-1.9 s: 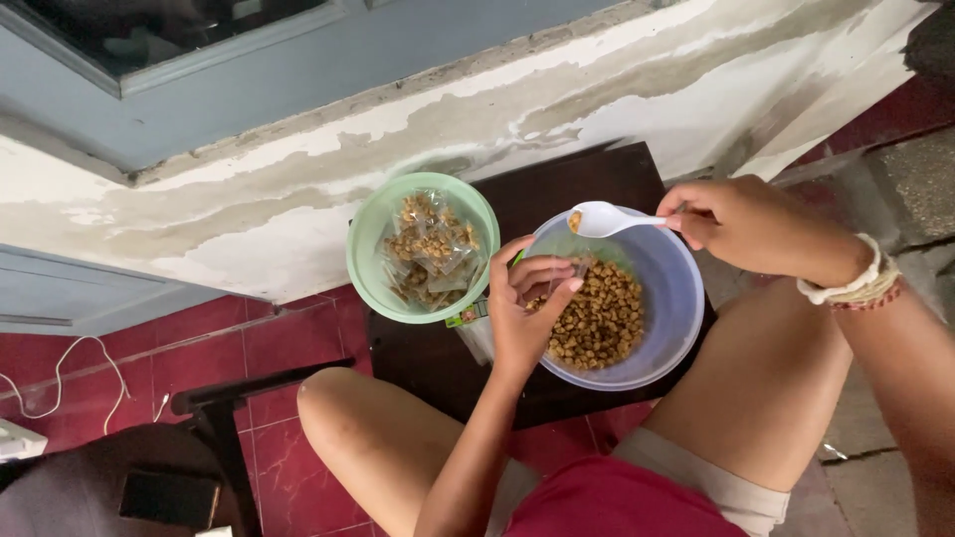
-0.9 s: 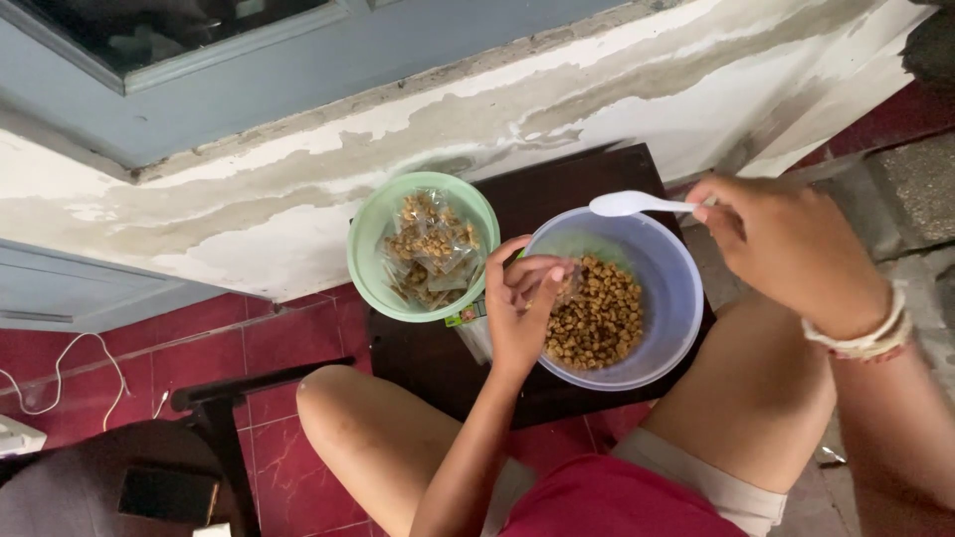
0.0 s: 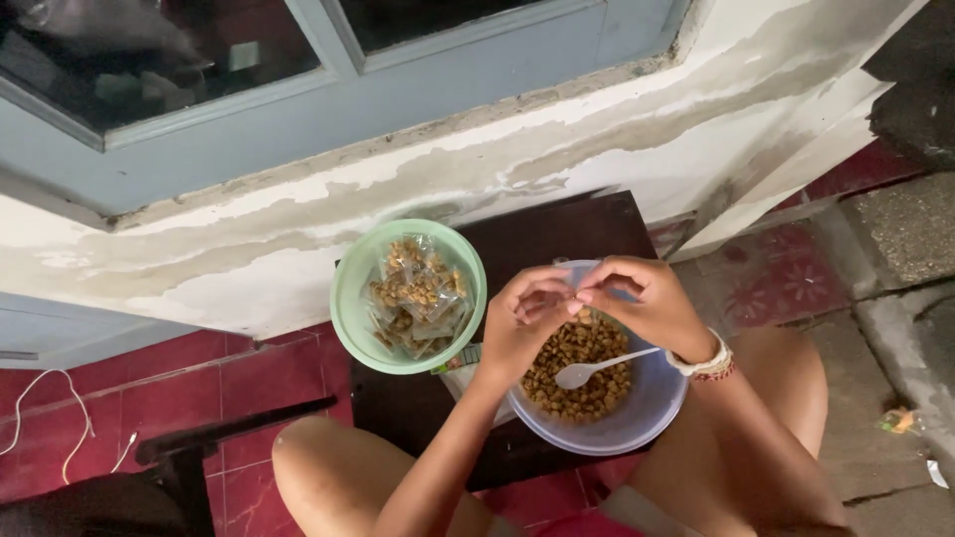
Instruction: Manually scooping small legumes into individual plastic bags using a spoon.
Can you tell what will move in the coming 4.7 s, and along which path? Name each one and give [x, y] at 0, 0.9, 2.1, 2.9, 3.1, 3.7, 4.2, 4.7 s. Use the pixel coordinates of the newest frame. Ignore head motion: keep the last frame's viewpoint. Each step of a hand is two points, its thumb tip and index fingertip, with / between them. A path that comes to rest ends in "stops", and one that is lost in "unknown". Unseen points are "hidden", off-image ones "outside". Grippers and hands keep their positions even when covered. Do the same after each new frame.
left hand: [583, 304]/[569, 271] [582, 306]/[560, 264] [593, 314]/[579, 281] [552, 288]/[570, 279] [551, 286]/[568, 275] [551, 284]/[570, 273] [578, 302]/[566, 272] [576, 299]/[564, 275]
right hand: [578, 298]/[579, 289] [587, 293]/[587, 284] [578, 294]/[581, 290] [584, 283]/[587, 281] [584, 280]/[585, 280] [582, 282]/[582, 280] [581, 289]/[580, 265] [577, 293]/[574, 282]

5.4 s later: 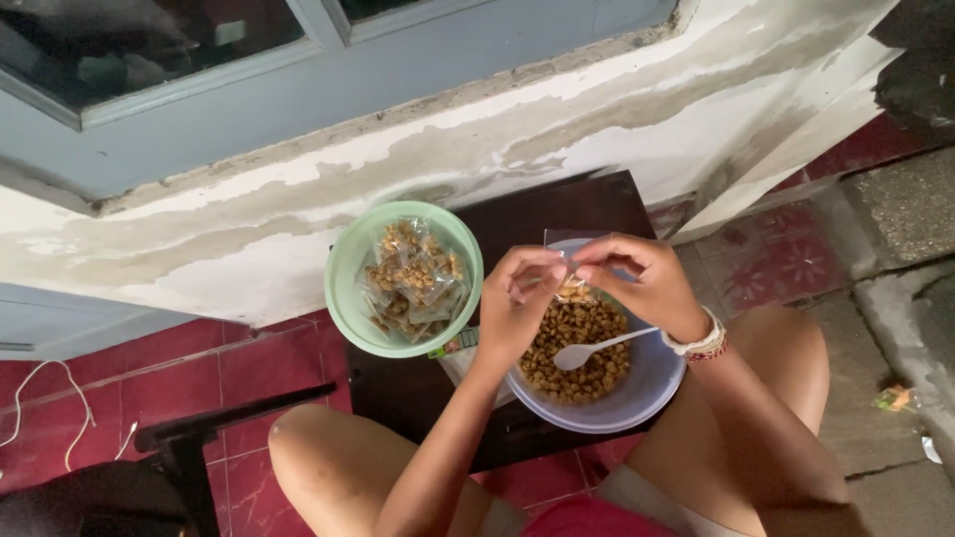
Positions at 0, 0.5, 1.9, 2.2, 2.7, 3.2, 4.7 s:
small clear plastic bag of legumes: [571, 277] [579, 287] [584, 284] [579, 287] [585, 296] [591, 305] [552, 288]
left hand: [564, 268]/[558, 253] [561, 270]/[566, 254] [565, 280]/[566, 256] [562, 278]/[559, 255] [568, 279]/[569, 261] [564, 284]/[578, 268] [559, 281]/[543, 267]
right hand: [578, 271]/[575, 257] [597, 263]/[590, 235] [593, 268]/[592, 234] [594, 268]/[591, 249] [602, 273]/[599, 264] [611, 282]/[604, 272] [585, 297]/[581, 269]

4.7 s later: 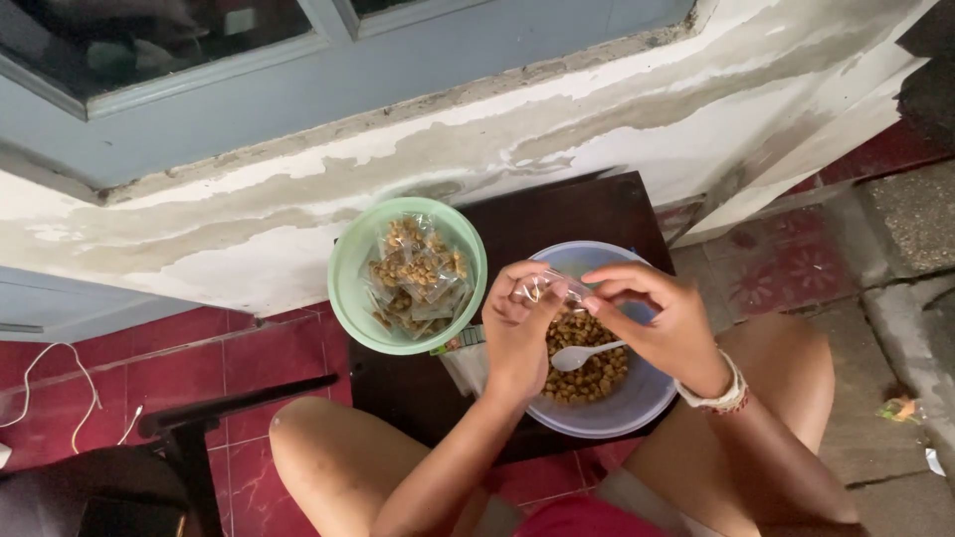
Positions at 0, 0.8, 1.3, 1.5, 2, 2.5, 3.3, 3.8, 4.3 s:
blue and silver stapler: hidden hidden [669, 211] [611, 269] [596, 289] [612, 281] [594, 289] [591, 299] [593, 292]
left hand: [562, 285]/[547, 270] [561, 292]/[546, 265] [574, 291]/[546, 243] [581, 291]/[545, 236] [586, 302]/[554, 260] [589, 302]/[561, 270] [578, 290]/[559, 259] [581, 287]/[556, 271] [581, 286]/[572, 272]
right hand: [588, 302]/[585, 273] [631, 255]/[639, 245] [692, 194]/[678, 169] [622, 272]/[599, 252] [603, 271]/[571, 259] [587, 256]/[601, 295] [595, 256]/[597, 290] [585, 269]/[587, 303] [594, 260]/[596, 296]

